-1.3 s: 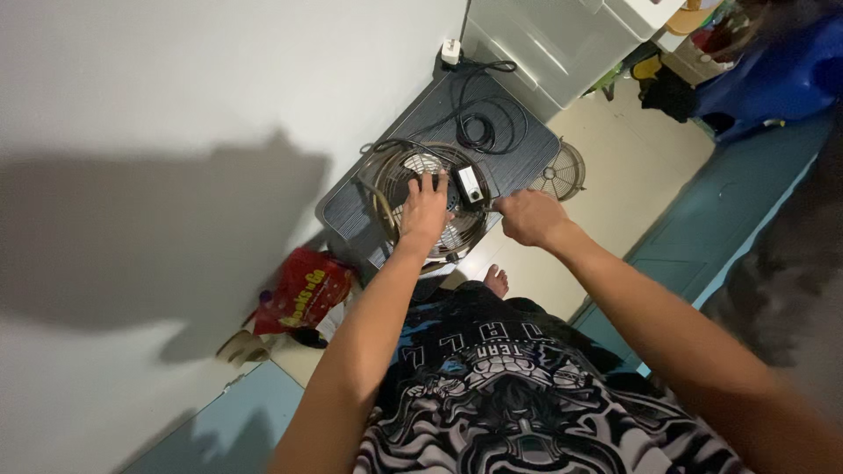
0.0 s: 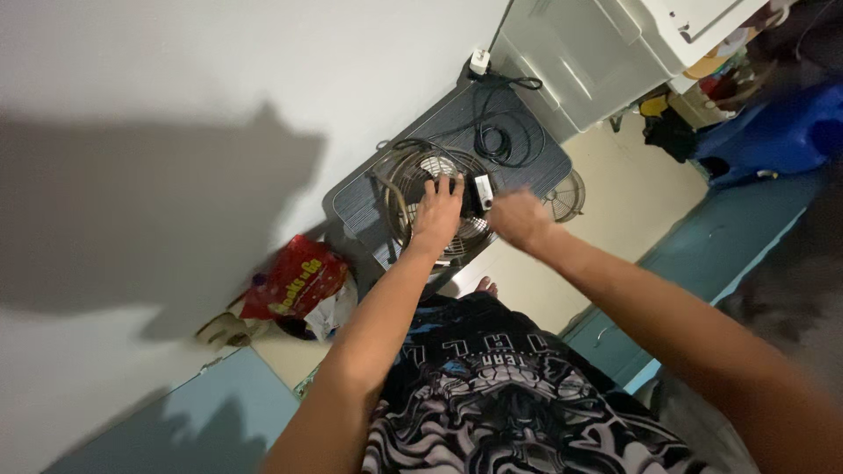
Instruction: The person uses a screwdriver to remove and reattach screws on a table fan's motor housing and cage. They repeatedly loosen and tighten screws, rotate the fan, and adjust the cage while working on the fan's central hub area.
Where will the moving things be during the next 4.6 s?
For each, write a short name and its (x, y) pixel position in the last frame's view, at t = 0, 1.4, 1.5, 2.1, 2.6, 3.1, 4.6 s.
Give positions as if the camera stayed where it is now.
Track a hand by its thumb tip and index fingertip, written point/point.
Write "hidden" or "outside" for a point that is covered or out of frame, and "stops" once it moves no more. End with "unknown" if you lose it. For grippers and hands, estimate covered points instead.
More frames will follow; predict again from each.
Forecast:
black-handled screwdriver: (493, 216) (500, 214) (500, 216) (520, 221) (506, 217) (513, 215) (515, 225)
right hand: (504, 219)/(509, 221) (515, 229)/(515, 220) (521, 232)/(521, 225) (520, 227)/(514, 219) (515, 221)/(523, 217) (513, 214)/(523, 211) (512, 228)/(521, 233)

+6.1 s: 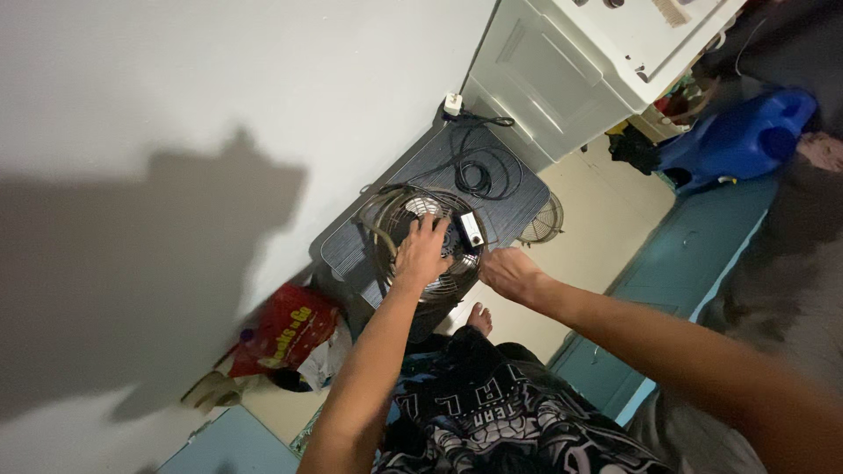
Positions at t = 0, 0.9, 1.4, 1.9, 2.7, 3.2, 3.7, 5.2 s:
black-handled screwdriver: (486, 263) (488, 250) (496, 254) (497, 252) (488, 253) (498, 256) (488, 262) (552, 268)
left hand: (448, 260)/(444, 220) (451, 259)/(447, 220) (450, 262)/(446, 221) (453, 263)/(448, 221) (449, 264)/(447, 223) (453, 263)/(448, 222) (450, 263)/(447, 224) (452, 252)/(453, 243)
right hand: (493, 273)/(499, 272) (500, 258)/(505, 255) (495, 258)/(500, 263) (507, 262)/(495, 256) (502, 273)/(507, 264) (494, 252)/(498, 263) (497, 269)/(501, 268) (555, 260)/(538, 257)

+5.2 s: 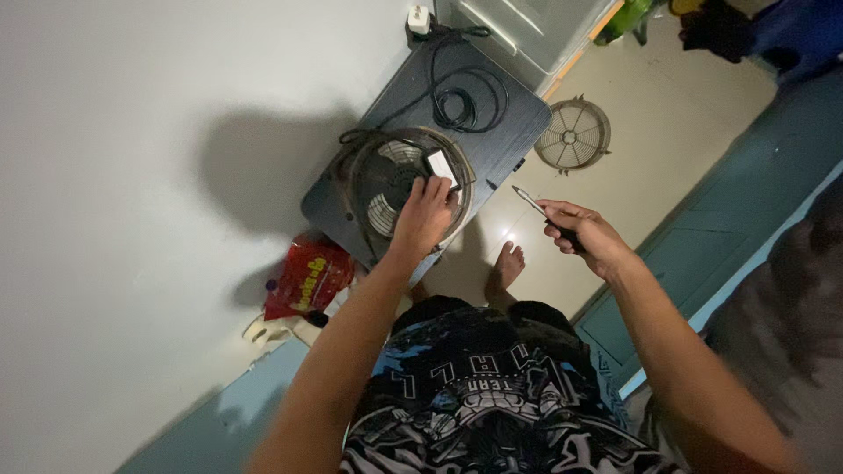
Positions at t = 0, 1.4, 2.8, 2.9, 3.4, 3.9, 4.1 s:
metal cage table fan: (407, 188) (416, 192) (420, 195) (422, 196) (428, 208) stops
black-handled screwdriver: (548, 217) (494, 222) (460, 167) (453, 168) (461, 172) (455, 181) (453, 184)
left hand: (441, 204)/(443, 194) (476, 213)/(473, 207) (433, 191)/(436, 172) (434, 191)/(437, 175) (441, 194)/(443, 175) (440, 200)/(450, 179) (448, 197)/(452, 176)
right hand: (550, 209)/(535, 205) (496, 229)/(485, 212) (465, 172)/(463, 165) (462, 171)/(458, 167) (464, 167)/(474, 169) (472, 192)/(458, 173) (462, 195)/(465, 188)

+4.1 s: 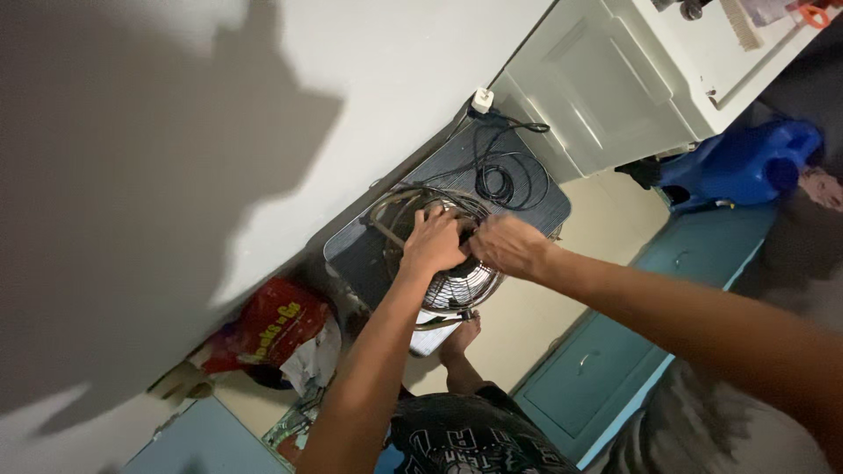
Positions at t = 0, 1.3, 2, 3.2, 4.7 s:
black-handled screwdriver: (476, 236) (495, 226) (486, 233) (499, 229) (483, 237)
right hand: (483, 248)/(487, 242) (492, 238)/(498, 241) (496, 246)/(504, 247) (495, 237)/(501, 231) (497, 251)/(500, 239)

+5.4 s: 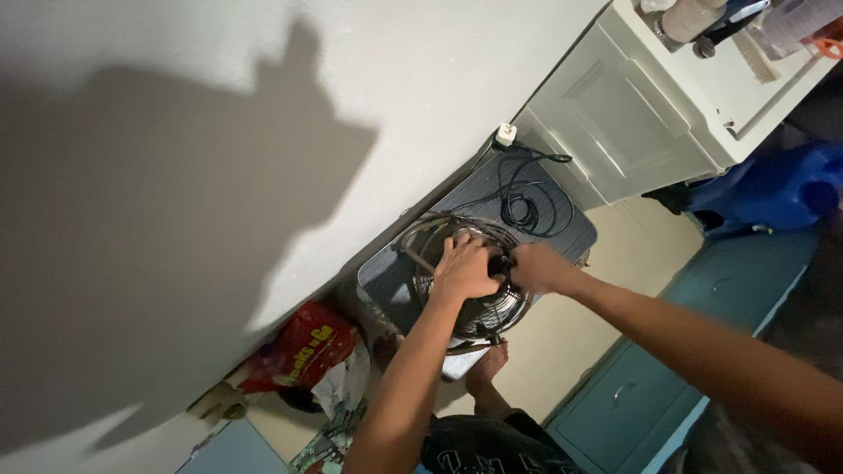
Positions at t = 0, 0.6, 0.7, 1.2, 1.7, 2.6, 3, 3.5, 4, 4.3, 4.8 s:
metal cage table fan: (472, 278) (471, 276) (472, 276) (470, 276) (472, 280) (471, 279) (469, 276) (468, 276) (468, 281) (467, 289) (461, 300)
black-handled screwdriver: (512, 262) (509, 254) (512, 254) (513, 250) (509, 260) (505, 257) (503, 252) (502, 251) (510, 253) (503, 254) (470, 274)
left hand: (494, 285)/(492, 260) (495, 279)/(492, 251) (495, 279)/(493, 253) (495, 278)/(492, 251) (487, 285)/(484, 260) (491, 284)/(489, 255) (497, 281)/(491, 253) (498, 284)/(493, 252) (497, 276)/(494, 253) (462, 259)/(475, 242) (452, 266)/(450, 249)
right hand: (512, 272)/(518, 270) (516, 275)/(521, 268) (515, 265)/(518, 262) (526, 282)/(527, 268) (522, 282)/(525, 263) (513, 274)/(519, 266) (502, 272)/(511, 259) (520, 270)/(520, 262) (526, 279)/(505, 256) (498, 260)/(495, 250) (473, 277)/(463, 285)

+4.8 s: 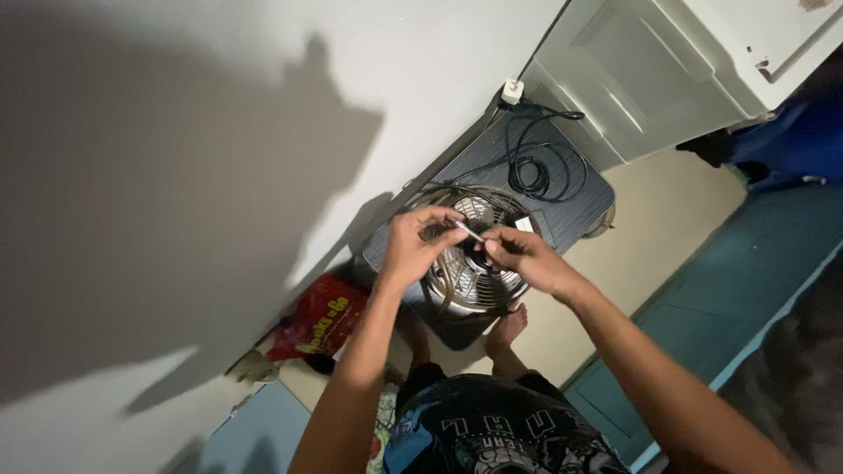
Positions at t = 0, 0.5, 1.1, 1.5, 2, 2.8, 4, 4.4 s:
black-handled screwdriver: (483, 241) (501, 253) (524, 257) (577, 250) (596, 270) (610, 298) (521, 244) (511, 241)
left hand: (464, 233)/(462, 216) (482, 236)/(486, 229) (489, 226)/(494, 219) (415, 177)/(418, 184) (515, 226)/(527, 228) (578, 256)/(574, 255) (464, 258)/(456, 237) (492, 272)/(477, 238)
right hand: (487, 244)/(479, 252) (507, 244)/(495, 271) (532, 263)/(521, 281) (584, 258)/(584, 251) (609, 284)/(585, 271) (618, 314)/(619, 289) (523, 254)/(511, 235) (516, 249)/(505, 238)

